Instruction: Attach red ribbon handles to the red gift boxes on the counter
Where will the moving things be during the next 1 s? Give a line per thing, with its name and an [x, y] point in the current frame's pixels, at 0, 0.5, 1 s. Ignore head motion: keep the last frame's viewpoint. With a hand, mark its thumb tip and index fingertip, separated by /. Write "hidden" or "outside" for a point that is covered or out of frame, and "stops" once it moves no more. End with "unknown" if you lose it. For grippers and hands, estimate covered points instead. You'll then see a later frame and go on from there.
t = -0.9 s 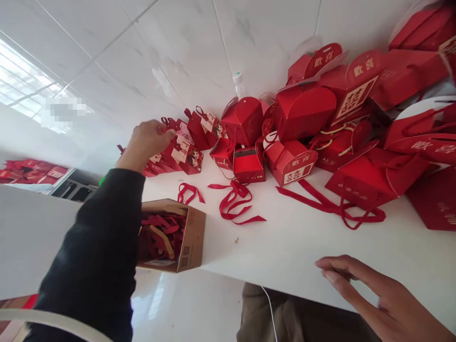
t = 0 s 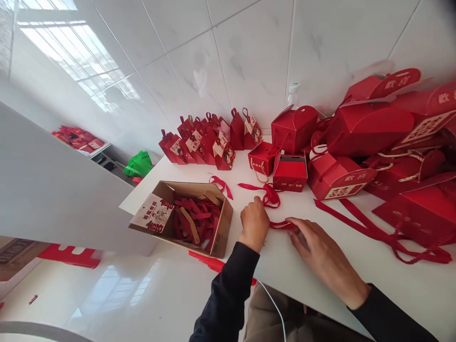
long red ribbon: [269, 197] [216, 159] [210, 170]
left hand: [264, 209]/[259, 206] [201, 137]/[202, 134] [190, 191]/[190, 195]
right hand: [292, 232]/[285, 222] [307, 241]/[298, 233] [304, 244]/[296, 241]

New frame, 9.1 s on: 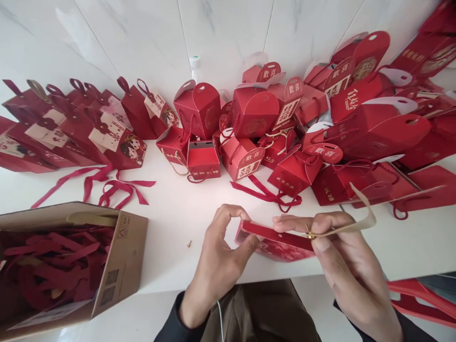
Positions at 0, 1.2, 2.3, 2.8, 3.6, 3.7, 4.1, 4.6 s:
red gift bag with gold lettering: [274, 241] [261, 227] [274, 225] [278, 226] [280, 224] [281, 223] [284, 223] [287, 221]
gold handle strap: [365, 220] [314, 209] [320, 218] [330, 236] [319, 212] [310, 210] [309, 205] [303, 199]
left hand: [255, 232]/[248, 223] [268, 222]/[270, 222] [268, 229]/[273, 223] [268, 232]/[273, 224] [268, 232]/[273, 222] [268, 232]/[274, 223] [271, 234]/[276, 226] [271, 233]/[279, 223]
right hand: [312, 237]/[310, 237] [284, 231]/[281, 226] [292, 233]/[281, 227] [295, 232]/[280, 233] [289, 231]/[283, 229] [288, 230]/[283, 227] [292, 230]/[289, 232] [287, 226]/[283, 226]

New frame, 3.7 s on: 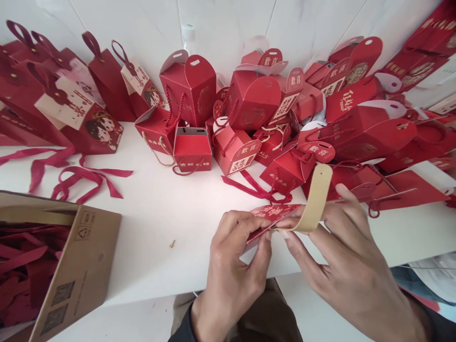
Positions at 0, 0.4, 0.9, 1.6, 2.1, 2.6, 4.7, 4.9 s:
gold handle strap: [313, 209] [311, 204] [306, 198] [314, 197] [312, 200] [310, 204] [339, 283] [340, 277]
left hand: [265, 233]/[272, 223] [268, 235]/[275, 227] [268, 234]/[279, 223] [269, 232]/[283, 215] [277, 236]/[283, 217] [279, 235]/[278, 223] [281, 242]/[280, 234] [281, 243]/[282, 232]
right hand: [288, 230]/[283, 228] [291, 231]/[288, 233] [288, 227]/[283, 226] [287, 224]/[283, 223] [286, 227]/[282, 223] [290, 229]/[287, 225] [301, 243]/[285, 239] [301, 240]/[284, 236]

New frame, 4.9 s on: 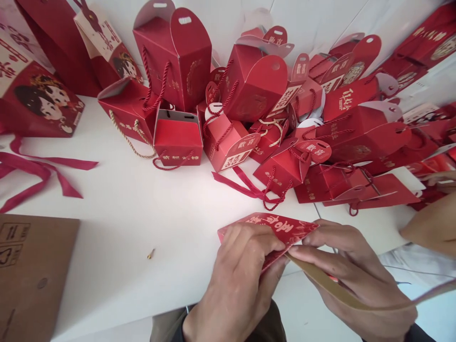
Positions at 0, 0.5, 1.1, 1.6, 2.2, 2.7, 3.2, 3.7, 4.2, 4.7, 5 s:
red gift bag with gold lettering: [274, 236] [272, 239] [281, 251] [276, 251] stops
gold handle strap: [360, 304] [349, 239] [324, 233] [338, 260] [330, 251] [330, 251] [332, 251] [340, 258] [324, 250] [319, 254] [320, 253]
left hand: [286, 257]/[287, 246] [283, 258]/[288, 257] [295, 270]/[298, 273] [294, 272]/[301, 276] [295, 272]/[302, 272] [301, 276]/[302, 273] [301, 275]/[303, 271] [298, 272]/[301, 268] [303, 276]/[306, 275] stops
right hand: [304, 251]/[290, 249] [309, 245]/[298, 245] [319, 225]/[309, 201] [294, 250]/[280, 240] [287, 243]/[276, 239] [290, 243]/[280, 241] [291, 242]/[285, 245] [295, 245]/[292, 252] [289, 245]/[281, 243] [293, 267]/[293, 264] [294, 270]/[298, 266]

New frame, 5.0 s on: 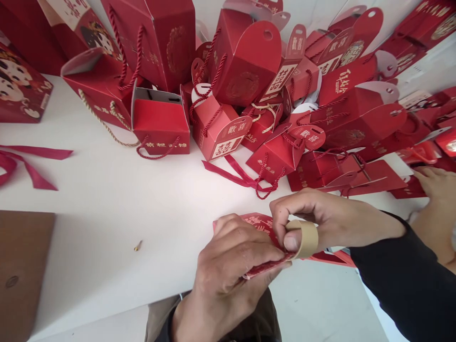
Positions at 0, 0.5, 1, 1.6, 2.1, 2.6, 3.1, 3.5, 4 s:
gold handle strap: [309, 238] [316, 242] [322, 244] [327, 251] [333, 254] [337, 262] [337, 260] [339, 271] [339, 261]
left hand: [291, 263]/[291, 260] [291, 263]/[292, 259] [288, 261]/[290, 259] [288, 261]/[290, 257] [288, 259]/[289, 254] [287, 256]/[287, 255] [287, 257]/[282, 239] [288, 257]/[287, 244] [286, 257]/[286, 246]
right hand: [282, 257]/[286, 252] [281, 236]/[271, 233] [281, 239]/[278, 234] [282, 245]/[277, 236] [288, 250]/[286, 242] [288, 256]/[283, 249] [291, 260]/[287, 247] [290, 256]/[284, 247] [289, 262]/[288, 253]

